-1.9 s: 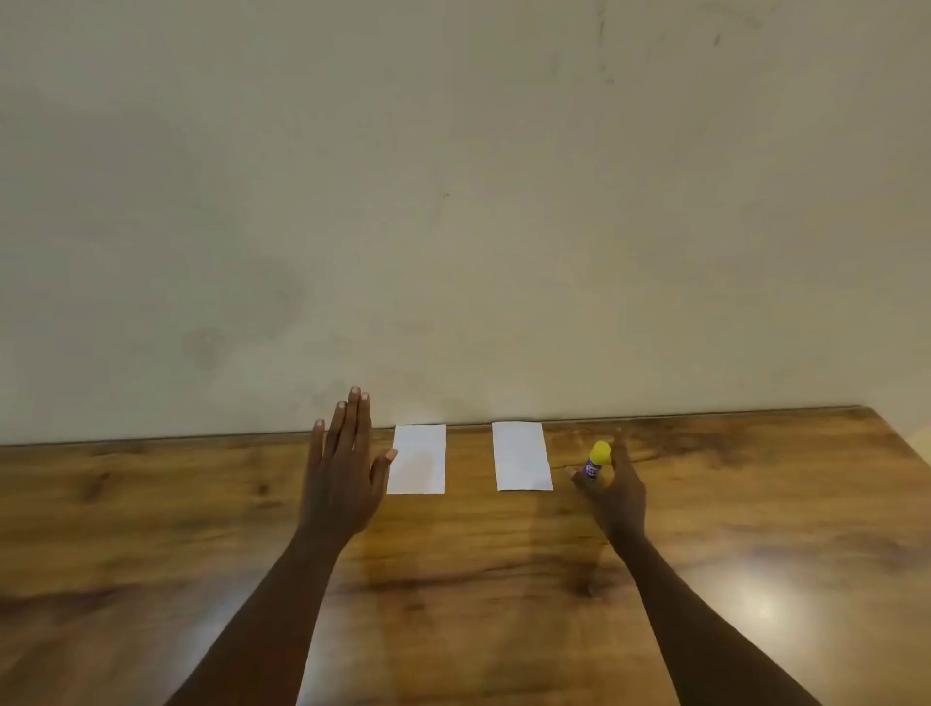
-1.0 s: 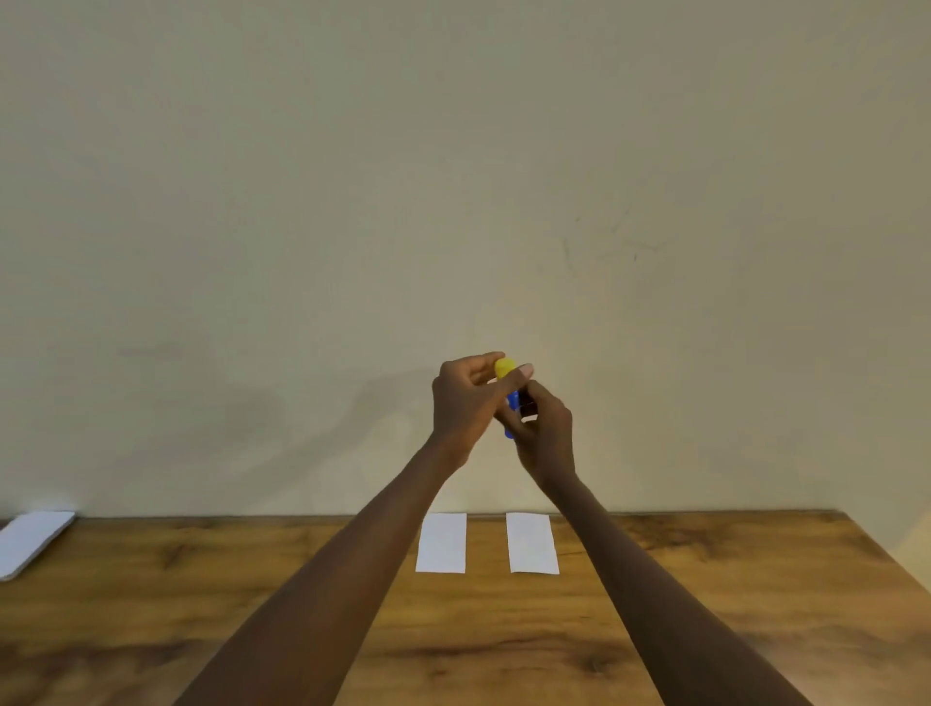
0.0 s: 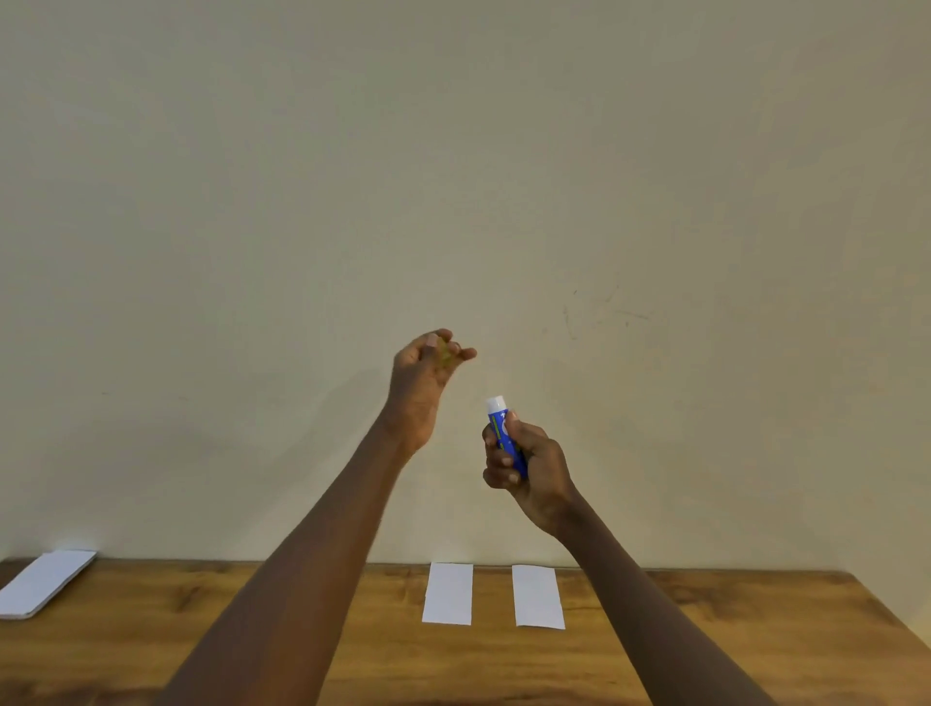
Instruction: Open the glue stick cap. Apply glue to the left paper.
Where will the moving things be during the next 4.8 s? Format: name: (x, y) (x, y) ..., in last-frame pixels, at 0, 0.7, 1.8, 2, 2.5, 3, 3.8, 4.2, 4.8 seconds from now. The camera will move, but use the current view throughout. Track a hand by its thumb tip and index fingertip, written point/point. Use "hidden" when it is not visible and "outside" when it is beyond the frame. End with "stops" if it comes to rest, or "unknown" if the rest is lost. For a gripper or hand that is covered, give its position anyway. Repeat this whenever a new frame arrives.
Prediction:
blue glue stick: (506, 435) (491, 456) (483, 420) (484, 418) (481, 426) (491, 430) (500, 430) (495, 432) (496, 438)
yellow glue stick cap: (444, 354) (458, 460) (456, 425) hidden hidden hidden hidden hidden (472, 441)
left hand: (445, 341)/(458, 342) (493, 452)/(493, 450) (480, 411)/(491, 412) (478, 408)/(490, 409) (476, 413)/(485, 412) (487, 418)/(502, 419) (496, 420)/(511, 420) (491, 423)/(506, 421) (493, 430)/(506, 428)
right hand: (506, 415)/(489, 442) (488, 469)/(504, 449) (488, 447)/(480, 452) (491, 446)/(473, 456) (493, 449)/(482, 455) (500, 452)/(478, 467) (494, 458)/(497, 455) stops

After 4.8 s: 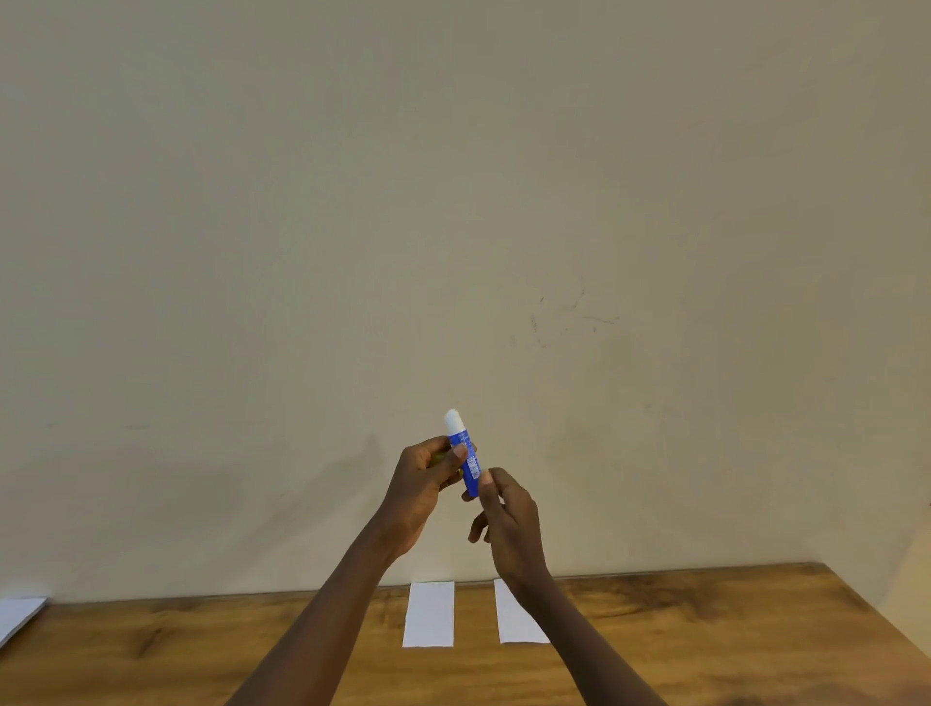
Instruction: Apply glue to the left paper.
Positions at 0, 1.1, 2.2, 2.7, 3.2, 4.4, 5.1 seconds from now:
blue glue stick: (465, 454) (466, 459) (474, 474) (476, 545) (465, 584) (455, 592) (462, 632)
yellow glue stick cap: (441, 459) (445, 462) (450, 480) hidden hidden hidden hidden
small white paper: (429, 614) (429, 614) (429, 614) (429, 614) (429, 614) (429, 614) (458, 679)
left hand: (462, 446)/(475, 442) (465, 449)/(477, 447) (473, 469)/(481, 467) (475, 536)/(487, 543) (463, 574)/(477, 583) (393, 649)/(386, 628) (430, 659)/(395, 630)
right hand: (469, 478)/(466, 477) (484, 475)/(494, 452) (479, 498)/(491, 466) (496, 555)/(500, 540) (479, 597)/(484, 580) (453, 588)/(452, 580) (455, 699)/(446, 637)

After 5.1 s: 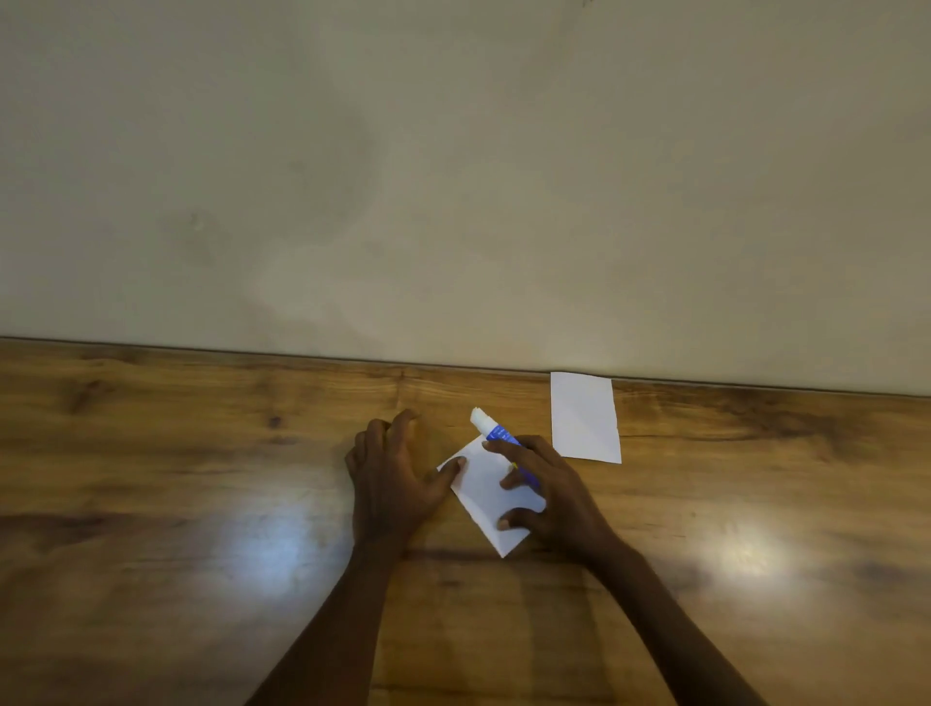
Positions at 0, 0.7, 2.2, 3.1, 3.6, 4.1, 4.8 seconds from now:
blue glue stick: (505, 443) (510, 446) (528, 425) (537, 503) (567, 509) (568, 442) (467, 441)
small white paper: (495, 492) (495, 490) (501, 487) (494, 482) (497, 482) (495, 463) (485, 466)
left hand: (457, 461)/(412, 420) (465, 469)/(415, 415) (472, 482)/(419, 417) (471, 478)/(421, 416) (471, 478)/(421, 417) (462, 457)/(419, 415) (458, 472)/(417, 413)
right hand: (489, 516)/(482, 446) (498, 445)/(497, 429) (500, 427)/(512, 421) (489, 497)/(537, 469) (498, 497)/(570, 473) (523, 455)/(553, 410) (447, 444)/(451, 445)

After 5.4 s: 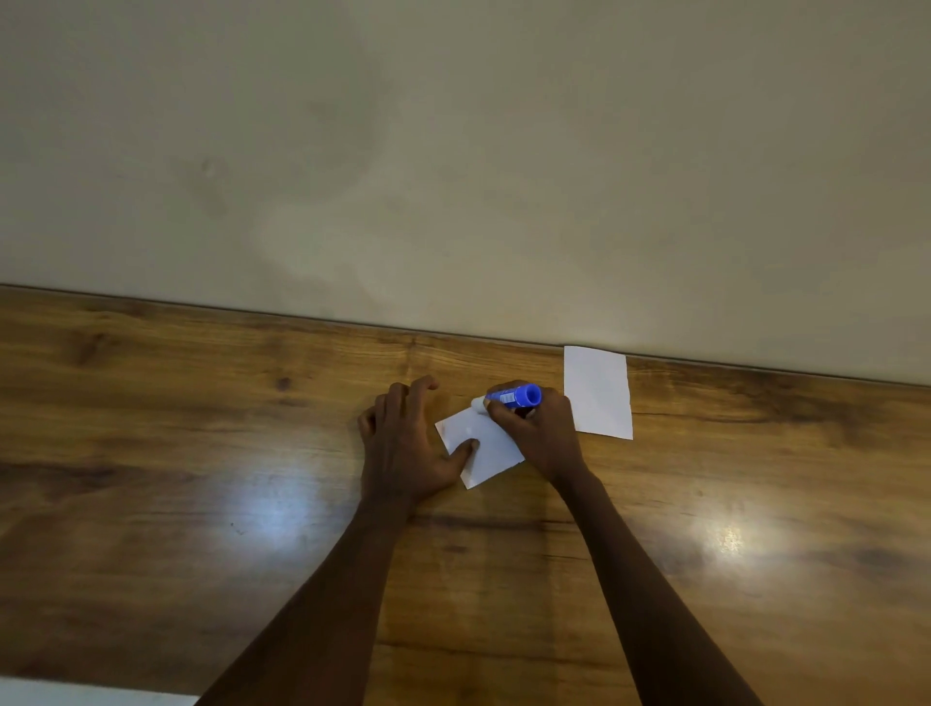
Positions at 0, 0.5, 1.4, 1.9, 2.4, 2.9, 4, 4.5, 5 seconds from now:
blue glue stick: (511, 399) (549, 383) (573, 449) (540, 399) (505, 392) (490, 394) (563, 435) (600, 411) (527, 392)
small white paper: (493, 438) (498, 434) (503, 425) (496, 433) (495, 442) (495, 442) (494, 423) (522, 398) (490, 435)
left hand: (473, 442)/(430, 387) (471, 445)/(435, 391) (478, 438)/(444, 395) (475, 440)/(439, 390) (471, 441)/(447, 403) (470, 442)/(448, 406) (474, 437)/(448, 407) (465, 414)/(438, 394) (470, 439)/(433, 393)
right hand: (488, 400)/(492, 395) (533, 379)/(543, 368) (513, 440)/(575, 425) (503, 420)/(523, 385) (495, 391)/(495, 388) (478, 388)/(478, 396) (502, 431)/(555, 407) (545, 418)/(585, 384) (490, 403)/(508, 376)

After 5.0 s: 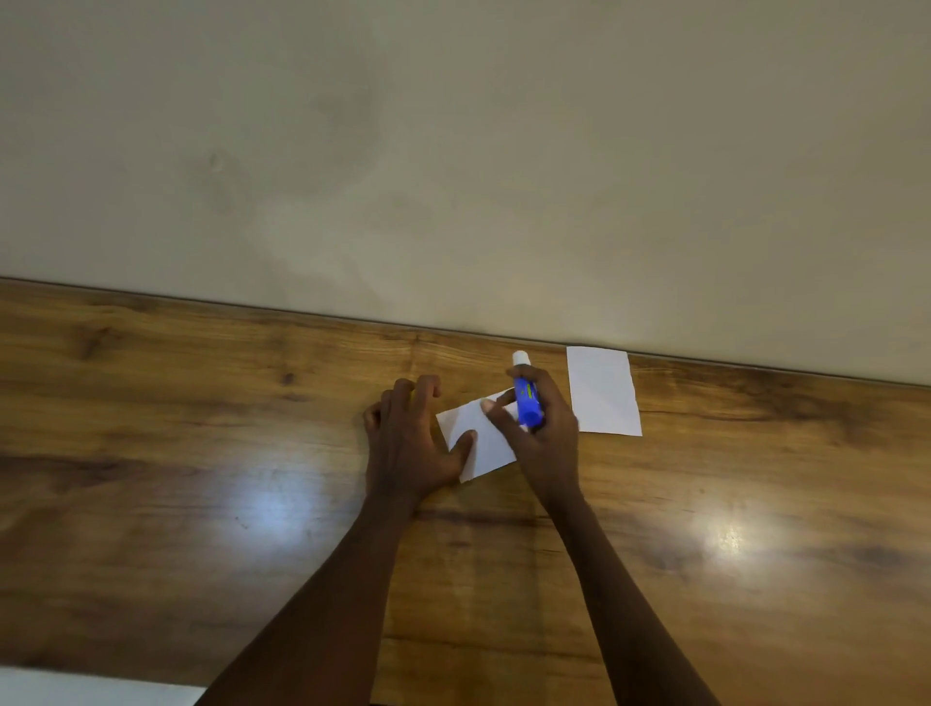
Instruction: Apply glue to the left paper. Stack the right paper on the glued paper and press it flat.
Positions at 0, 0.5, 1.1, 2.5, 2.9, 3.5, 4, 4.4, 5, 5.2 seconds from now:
blue glue stick: (527, 392) (484, 392) (539, 385) (559, 461) (547, 489) (589, 505) (647, 501) (844, 547) (817, 542) (818, 545)
yellow glue stick cap: hidden hidden hidden hidden hidden (440, 430) (512, 455) (703, 504) (705, 531) (708, 532)
small white paper: (490, 434) (494, 435) (499, 434) (486, 445) (474, 491) (517, 488) (492, 515) stops
left hand: (470, 438)/(434, 392) (469, 439)/(433, 392) (471, 437)/(433, 392) (453, 418)/(428, 395) (432, 403)/(415, 400) (460, 427)/(452, 408) (530, 453)/(523, 419) (713, 504)/(700, 448) (713, 534)/(707, 480) (724, 533)/(701, 458)
right hand: (490, 402)/(508, 375) (470, 396)/(471, 398) (527, 386)/(530, 394) (511, 467)/(552, 436) (516, 495)/(536, 462) (560, 514)/(563, 484) (620, 500)/(619, 475) (806, 546)/(871, 500) (773, 547)/(821, 501) (832, 568)/(907, 503)

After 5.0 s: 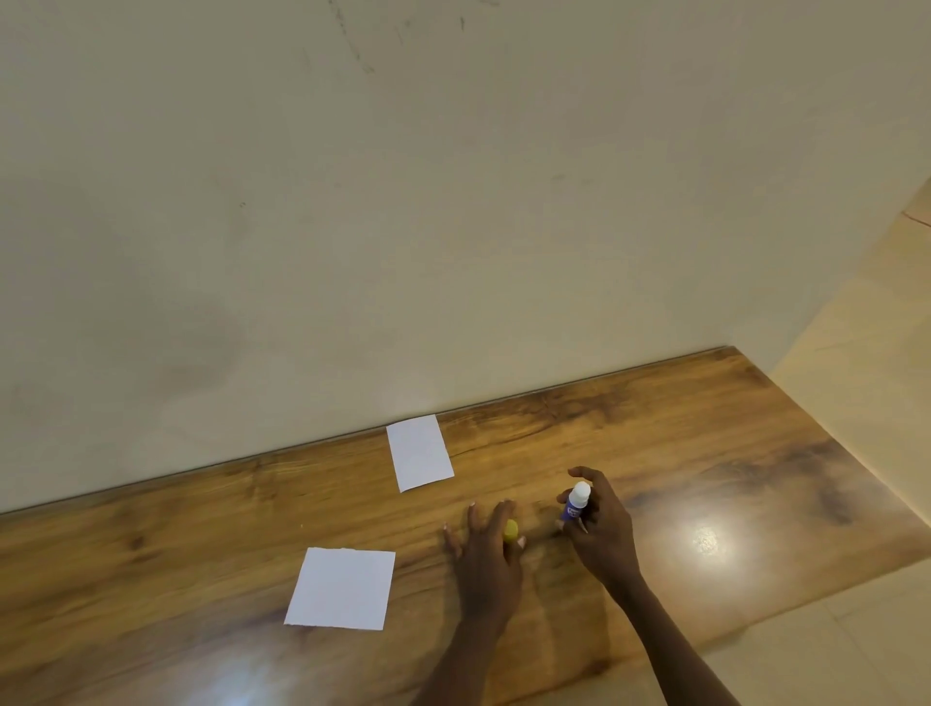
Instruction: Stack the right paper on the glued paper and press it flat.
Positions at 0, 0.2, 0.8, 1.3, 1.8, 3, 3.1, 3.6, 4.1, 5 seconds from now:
small white paper: (419, 451) (419, 451) (418, 450) (418, 440) (363, 564) (346, 583) (346, 583) (348, 581) (351, 581) (339, 575)
left hand: (518, 530)/(504, 489) (516, 525)/(487, 473) (416, 500)/(407, 472) (379, 472)/(378, 448) (263, 598)/(262, 581) (302, 589)/(271, 569) (300, 589)/(270, 567) (308, 586)/(302, 559) (312, 580)/(305, 554) (305, 598)/(309, 555)
right hand: (561, 522)/(568, 472) (587, 519)/(604, 451) (422, 454)/(458, 440) (430, 439)/(436, 437) (378, 532)/(373, 524) (355, 547)/(366, 542) (353, 548)/(365, 543) (360, 549)/(362, 540) (383, 573)/(378, 550) (342, 616)/(313, 577)

